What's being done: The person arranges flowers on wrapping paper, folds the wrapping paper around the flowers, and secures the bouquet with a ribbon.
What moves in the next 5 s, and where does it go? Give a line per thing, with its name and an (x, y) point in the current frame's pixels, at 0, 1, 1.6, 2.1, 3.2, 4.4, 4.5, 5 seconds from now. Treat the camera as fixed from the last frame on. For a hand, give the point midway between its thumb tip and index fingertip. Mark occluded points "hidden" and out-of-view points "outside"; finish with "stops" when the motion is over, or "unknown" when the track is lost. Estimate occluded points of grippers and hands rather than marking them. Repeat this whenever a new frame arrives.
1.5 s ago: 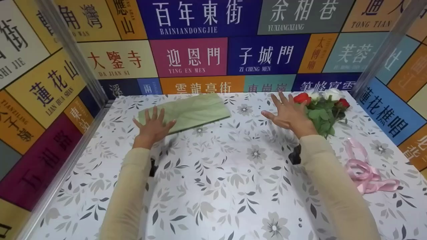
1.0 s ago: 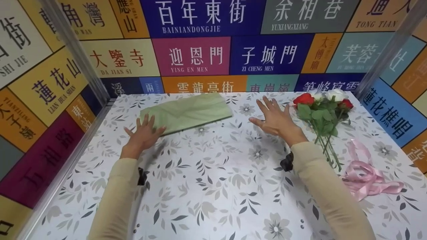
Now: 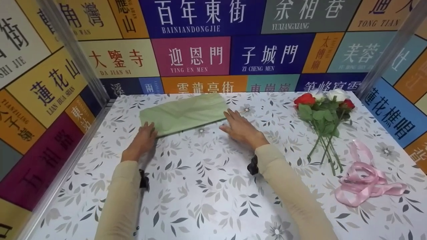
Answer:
green and tan wrapping paper: (186, 113) (187, 116) (190, 126) (198, 137) (208, 142) (210, 141) stops
left hand: (159, 124) (159, 131) (163, 137) (171, 147) (183, 141) (187, 124) (189, 123) (201, 122)
right hand: (226, 116) (214, 124) (221, 133) (234, 138) (247, 135) (239, 123) (238, 123) (227, 107)

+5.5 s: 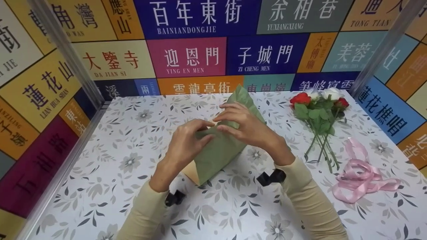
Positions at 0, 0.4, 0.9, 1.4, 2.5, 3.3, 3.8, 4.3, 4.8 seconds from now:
green and tan wrapping paper: (217, 143) (225, 145) (236, 147) (237, 153) (236, 156) stops
left hand: (219, 127) (222, 131) (217, 160) (206, 156) (204, 160) stops
right hand: (221, 123) (248, 144) (274, 160) (269, 153) (271, 156) (273, 151) (302, 129) (314, 138) (317, 141)

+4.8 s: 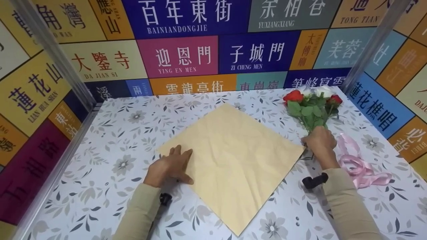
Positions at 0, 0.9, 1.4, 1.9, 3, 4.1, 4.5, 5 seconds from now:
white rose: (320, 115) (318, 113) (311, 107) (303, 104) (258, 105) (221, 113) (213, 119) (210, 122)
right hand: (310, 137) (316, 126) (311, 121) (302, 120) (263, 121) (229, 126) (221, 132) (218, 136)

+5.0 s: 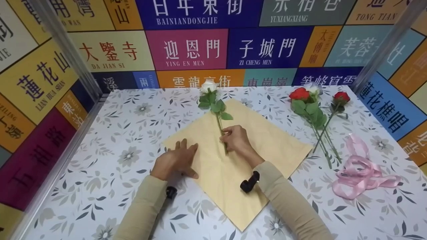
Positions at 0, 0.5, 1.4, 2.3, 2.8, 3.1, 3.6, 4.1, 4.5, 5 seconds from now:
dark red rose: (329, 121) (329, 121) (329, 121) (329, 121) (329, 121) (329, 121) (331, 121) (330, 111) (320, 103) (300, 99)
right hand: (224, 131) (227, 131) (263, 123) (312, 122) (327, 126) (327, 129) (332, 128) (326, 122) (318, 118) (302, 114)

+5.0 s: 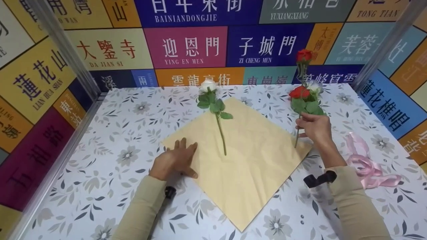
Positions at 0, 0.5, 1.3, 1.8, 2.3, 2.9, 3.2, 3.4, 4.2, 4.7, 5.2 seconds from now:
dark red rose: (301, 98) (278, 100) (250, 103) (235, 109) (226, 112) (227, 115) stops
right hand: (302, 112) (281, 113) (255, 115) (241, 119) (231, 122) (230, 125) (229, 125) (229, 125) (236, 125) (257, 124) (280, 124)

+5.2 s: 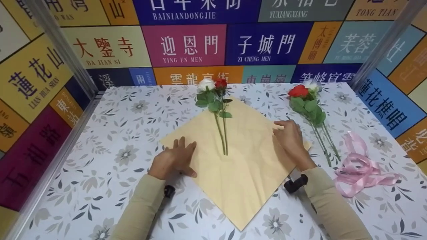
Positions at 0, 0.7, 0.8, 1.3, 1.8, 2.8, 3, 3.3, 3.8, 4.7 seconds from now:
bright red rose: (313, 123) (313, 123) (313, 123) (311, 124) (310, 121) (298, 112) (289, 111) (276, 111) (255, 113) (234, 117)
right hand: (279, 123) (314, 124) (317, 126) (324, 133) (323, 130) (302, 118) (294, 117) (281, 116) (261, 118) (239, 121)

